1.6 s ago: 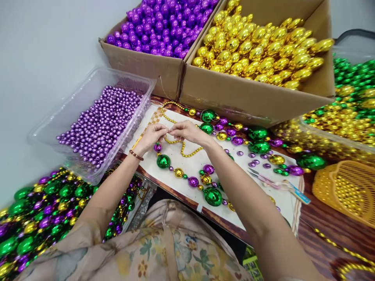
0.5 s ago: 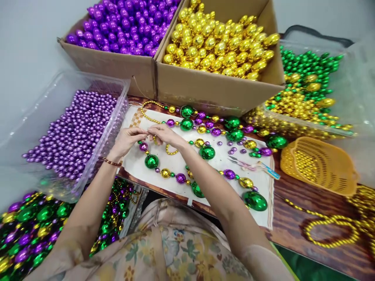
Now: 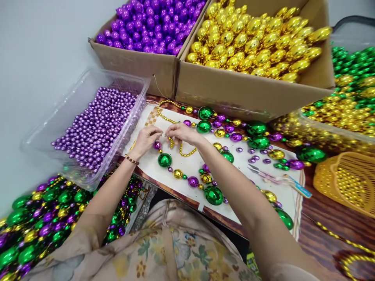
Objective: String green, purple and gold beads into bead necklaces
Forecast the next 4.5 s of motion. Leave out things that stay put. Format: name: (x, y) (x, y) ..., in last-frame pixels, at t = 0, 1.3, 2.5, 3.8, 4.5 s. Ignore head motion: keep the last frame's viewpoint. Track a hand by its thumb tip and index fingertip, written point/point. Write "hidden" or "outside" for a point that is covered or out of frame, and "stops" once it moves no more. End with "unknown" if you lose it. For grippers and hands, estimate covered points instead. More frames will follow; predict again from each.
green, purple and gold bead necklace: (202, 176) (201, 176) (202, 173) (207, 175) (250, 206)
left hand: (162, 133)/(163, 134) (164, 131)/(165, 130) (156, 125)/(154, 128) (163, 129)/(161, 137) unknown
right hand: (167, 135)/(165, 137) (165, 132)/(166, 133) (171, 140)/(171, 144) (189, 144)/(186, 148) unknown

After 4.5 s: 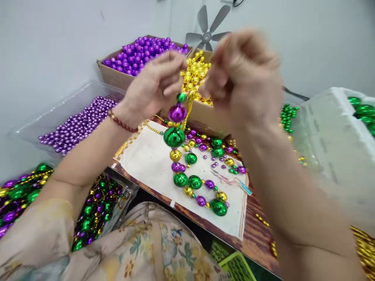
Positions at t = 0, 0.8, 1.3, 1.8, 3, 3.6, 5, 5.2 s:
green, purple and gold bead necklace: (185, 160) (201, 166) (218, 173) (208, 167) (287, 160) (325, 130) (203, 168) (198, 169)

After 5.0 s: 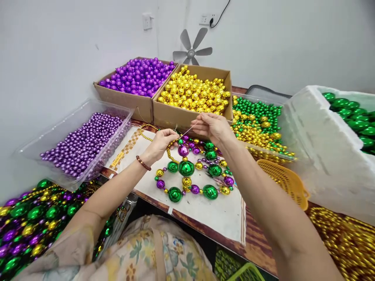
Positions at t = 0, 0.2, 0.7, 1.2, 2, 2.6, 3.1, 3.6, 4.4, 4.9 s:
green, purple and gold bead necklace: (190, 170) (186, 171) (204, 177) (204, 179) (198, 182) (203, 184) (201, 185) stops
left hand: (181, 136)/(178, 138) (176, 140)/(174, 141) (185, 147)/(182, 148) (190, 168)/(185, 168) (172, 165)/(172, 168) (175, 163)/(174, 166) (180, 161)/(176, 163) (185, 165)/(179, 165) (182, 167)/(175, 164) (181, 165)/(175, 164)
right hand: (198, 112)/(198, 117) (194, 132)/(192, 138) (185, 157)/(180, 156) (185, 171)/(180, 165) (175, 163)/(173, 167) (181, 162)/(180, 166) (189, 163)/(187, 167) (182, 152)/(180, 157) (180, 177)/(176, 182) (184, 165)/(179, 165)

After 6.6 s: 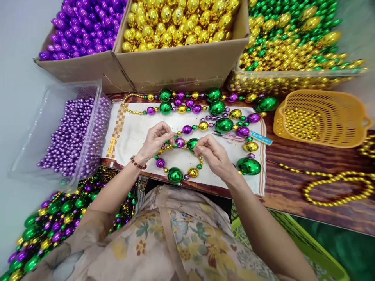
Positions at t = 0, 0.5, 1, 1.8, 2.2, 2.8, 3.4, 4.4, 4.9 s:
pink thread snips: (233, 138) (233, 138) (233, 138) (233, 138) (233, 138) (233, 138) (233, 138) (220, 137) (177, 139)
left hand: (178, 133)/(170, 135) (177, 136)/(174, 135) (173, 134)/(168, 133) (169, 133)/(163, 134) (168, 130)/(164, 133) (167, 129)/(161, 131) (172, 142)/(166, 141) (165, 128)/(159, 130) (166, 128)/(160, 130)
right hand: (196, 145)/(196, 150) (184, 113)/(185, 115) (175, 135)/(173, 137) (170, 134)/(167, 135) (175, 129)/(173, 132) (197, 142)/(200, 146) (176, 113)/(177, 116) (221, 138)/(214, 137) (180, 142)/(175, 141)

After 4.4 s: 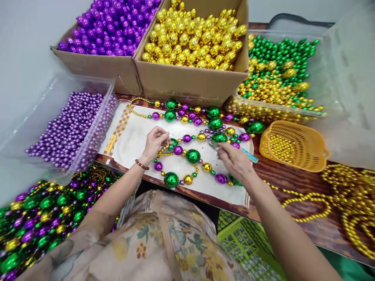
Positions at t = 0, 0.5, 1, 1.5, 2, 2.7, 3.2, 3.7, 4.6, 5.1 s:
pink thread snips: (218, 149) (181, 145) (180, 144) (178, 144) (180, 143) (260, 164) hidden hidden (273, 167) (273, 167)
blue lighter: (250, 155) (250, 155) (250, 155) (250, 155) (250, 155) (250, 155) (250, 155) (250, 155) (211, 143) (186, 135)
left hand: (171, 133)/(164, 134) (172, 133)/(165, 135) (174, 133)/(168, 135) (175, 132)/(168, 135) (172, 134)/(165, 135) (146, 151)/(138, 150) (112, 184)/(108, 185) (130, 184)/(126, 188) (168, 146)/(168, 145) (174, 138)/(172, 138)
right hand: (218, 150)/(212, 149) (182, 148)/(177, 147) (177, 147)/(179, 151) (174, 148)/(171, 149) (178, 146)/(176, 149) (267, 170)/(267, 168) unknown

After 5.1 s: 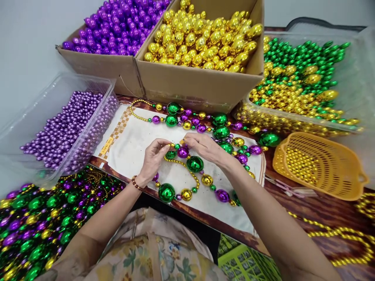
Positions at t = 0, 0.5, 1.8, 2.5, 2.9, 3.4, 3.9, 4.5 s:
green, purple and gold bead necklace: (198, 165) (199, 165) (197, 163) (196, 163) (197, 163) (194, 164) (199, 167) (196, 174)
blue lighter: (185, 143) (184, 133) (183, 130) (183, 132) (185, 132) (235, 147) (268, 172) (268, 188)
left hand: (171, 145)/(170, 144) (174, 137)/(172, 138) (173, 131)/(170, 135) (175, 132)/(171, 136) (174, 133)/(171, 136) (165, 143)/(167, 142) (168, 149)/(170, 146) (186, 156)/(188, 149)
right hand: (182, 138)/(189, 147) (180, 131)/(191, 140) (180, 127)/(190, 139) (181, 130)/(186, 139) (180, 131)/(186, 139) (234, 152)/(233, 146) (270, 174)/(268, 171) (204, 166)/(202, 148)

